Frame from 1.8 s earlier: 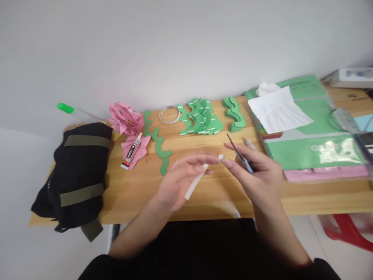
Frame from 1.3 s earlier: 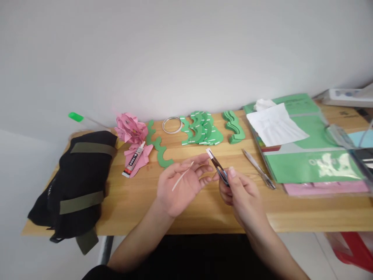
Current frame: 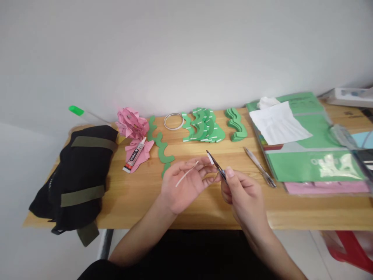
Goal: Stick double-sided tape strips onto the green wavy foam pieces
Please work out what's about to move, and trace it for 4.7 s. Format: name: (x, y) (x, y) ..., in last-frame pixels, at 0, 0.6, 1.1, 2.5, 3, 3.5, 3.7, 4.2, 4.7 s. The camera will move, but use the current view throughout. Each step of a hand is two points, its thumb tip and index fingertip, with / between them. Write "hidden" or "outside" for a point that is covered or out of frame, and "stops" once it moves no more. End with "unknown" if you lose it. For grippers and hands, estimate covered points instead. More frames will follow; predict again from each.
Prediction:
blue-handled thread snips: (221, 172) (217, 191) (213, 199) (219, 203) (221, 203) (221, 204) (225, 196) (217, 188) (209, 179)
long white double-sided tape strip: (186, 174) (159, 185) (167, 199) (197, 240) (195, 239) (185, 228) (165, 243) (143, 221) (143, 209)
left hand: (194, 163)/(206, 162) (158, 168)/(181, 167) (160, 185)/(186, 177) (195, 237)/(205, 200) (187, 222)/(209, 204) (179, 209)/(208, 201) (162, 212)/(210, 216) (143, 195)/(190, 201) (142, 185)/(179, 188)
right hand: (226, 168)/(218, 185) (215, 194)/(215, 193) (206, 204)/(218, 196) (210, 204)/(225, 198) (211, 203)/(226, 198) (212, 204)/(227, 200) (220, 197)/(233, 197) (201, 198)/(207, 198) (198, 182)/(203, 184)

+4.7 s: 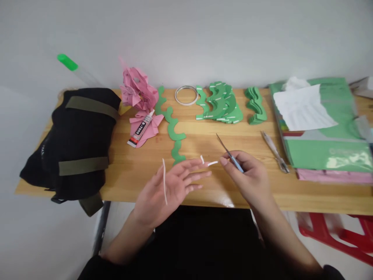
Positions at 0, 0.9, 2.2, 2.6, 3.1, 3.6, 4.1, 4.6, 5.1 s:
blue-handled thread snips: (232, 157) (256, 155) (218, 161) (238, 157) (214, 199) (223, 233) (221, 217) (257, 178) (257, 171)
green wavy foam piece: (177, 155) (177, 155) (177, 155) (203, 170) (205, 172) (210, 192) (209, 183) (221, 171) (221, 165)
long white double-sided tape strip: (164, 182) (222, 242) (181, 191) (172, 199) (161, 209) (150, 216) (147, 199) (198, 185) (202, 183)
left hand: (163, 156)/(203, 163) (221, 230)/(235, 194) (179, 194)/(176, 155) (211, 208)/(209, 172) (151, 206)/(177, 196) (140, 213)/(167, 205) (142, 188)/(164, 194) (194, 175)/(214, 181) (199, 175)/(200, 154)
right hand: (220, 159)/(223, 163) (235, 158)/(232, 162) (205, 166)/(210, 171) (227, 160)/(229, 165) (216, 195)/(220, 177) (232, 216)/(228, 219) (224, 207)/(221, 200) (239, 182)/(250, 163) (239, 174)/(252, 157)

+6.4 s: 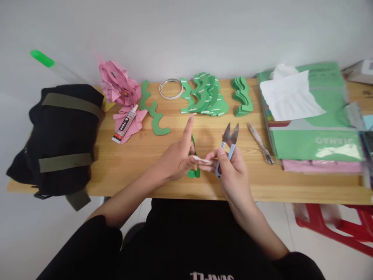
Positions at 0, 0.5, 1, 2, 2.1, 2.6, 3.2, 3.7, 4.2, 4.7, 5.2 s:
blue-handled thread snips: (227, 150) (221, 144) (217, 138) (212, 135) (212, 135) (212, 133) (212, 133) (228, 141) (227, 133) (228, 140) (234, 143)
long white double-sided tape strip: (202, 159) (190, 152) (184, 152) (183, 150) (183, 150) (183, 151) (182, 150) (190, 150) (192, 153) (206, 173) (207, 174)
left hand: (199, 160)/(194, 116) (183, 151)/(193, 111) (177, 152)/(186, 113) (176, 146)/(186, 115) (176, 146)/(185, 114) (175, 146)/(184, 115) (176, 147)/(182, 114) (186, 152)/(190, 118) (184, 141)/(207, 134) (208, 180)/(211, 140) (209, 182)/(214, 144)
right hand: (218, 146)/(220, 146) (212, 145)/(215, 141) (200, 141)/(206, 145) (199, 141)/(202, 145) (199, 141)/(202, 145) (197, 140)/(201, 144) (199, 141)/(205, 139) (212, 138)/(215, 143) (209, 131)/(213, 136) (215, 133)/(215, 147) (218, 141)/(234, 159)

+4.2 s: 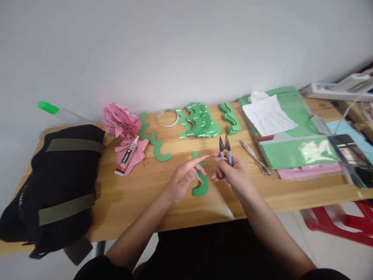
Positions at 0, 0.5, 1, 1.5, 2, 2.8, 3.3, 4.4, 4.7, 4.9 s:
blue-handled thread snips: (226, 155) (229, 163) (235, 165) (239, 182) (221, 171) (210, 174) (208, 173) (229, 171) (219, 191) (224, 188)
green wavy foam piece: (200, 176) (201, 173) (202, 173) (200, 175) (200, 175) (198, 176) (196, 176) (201, 183) stops
long white double-sided tape strip: (199, 178) (215, 197) (216, 197) (198, 234) (228, 256) (220, 246) (218, 245) (193, 209) (198, 194) (207, 203)
left hand: (192, 170)/(208, 157) (219, 204)/(213, 162) (219, 205)/(216, 165) (201, 240)/(215, 210) (232, 271)/(216, 202) (218, 255)/(198, 195) (221, 254)/(196, 193) (189, 208)/(200, 198) (194, 198)/(198, 179) (204, 211)/(200, 178)
right hand: (211, 156)/(213, 158) (217, 158)/(218, 170) (221, 166)/(238, 179) (227, 190)/(231, 193) (210, 174)/(216, 178) (206, 181)/(212, 186) (208, 181)/(210, 183) (218, 178)/(225, 183) (209, 191)/(208, 200) (211, 195)/(218, 201)

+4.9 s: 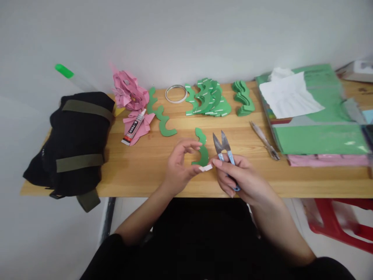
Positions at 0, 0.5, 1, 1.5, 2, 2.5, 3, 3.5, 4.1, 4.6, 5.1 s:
blue-handled thread snips: (226, 156) (246, 151) (239, 149) (260, 156) (248, 164) (245, 162) (248, 160) (244, 172) (244, 168) (252, 170) (254, 177)
long white double-sided tape strip: (206, 168) (218, 171) (216, 164) (210, 157) (223, 158) (223, 161) (220, 163) (226, 162) (221, 165) (192, 150) (194, 147)
small white tape piece: hidden hidden hidden hidden hidden hidden (219, 127) (214, 120) (210, 119) (212, 131) (216, 138)
small white tape piece: hidden hidden hidden hidden hidden hidden hidden hidden hidden (224, 150) (230, 160)
left hand: (201, 171)/(201, 145) (215, 187)/(225, 169) (213, 183)/(222, 162) (205, 174)/(215, 146) (218, 179)/(227, 138) (218, 184)/(227, 139) (215, 179)/(216, 127) (221, 180)/(218, 129) (218, 170)/(219, 157) (191, 153)/(206, 129) (191, 150)/(209, 132)
right hand: (211, 160)/(218, 170) (225, 156)/(234, 168) (222, 151)/(214, 147) (270, 146)/(249, 170) (251, 161)/(247, 183) (247, 163)/(250, 184) (254, 157)/(249, 182) (251, 169)/(244, 192) (243, 164)/(248, 190) (251, 171)/(246, 182) (249, 180)/(247, 179)

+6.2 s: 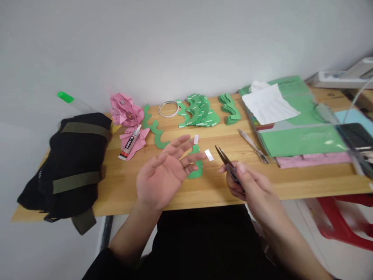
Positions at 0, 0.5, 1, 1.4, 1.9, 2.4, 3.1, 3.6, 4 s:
blue-handled thread snips: (230, 168) (219, 168) (219, 166) (219, 167) (220, 169) (222, 172) (224, 178) (220, 182) (223, 176)
small white tape piece: (209, 156) (208, 152) (208, 152) (207, 152) (208, 155) (210, 158) (207, 161) (201, 167) (209, 164)
left hand: (167, 149)/(188, 137) (169, 148)/(188, 134) (170, 149)/(187, 134) (171, 148)/(188, 134) (171, 145)/(190, 135) (173, 147)/(191, 134) (178, 147)/(193, 133) (186, 135)/(196, 131) (183, 140)/(189, 129)
right hand: (237, 160)/(222, 172) (226, 165)/(213, 181) (225, 164)/(214, 181) (224, 165)/(214, 182) (224, 169)/(216, 184) (221, 173)/(220, 185) (221, 179)/(220, 180) (216, 184)/(216, 180) (220, 179)/(222, 176)

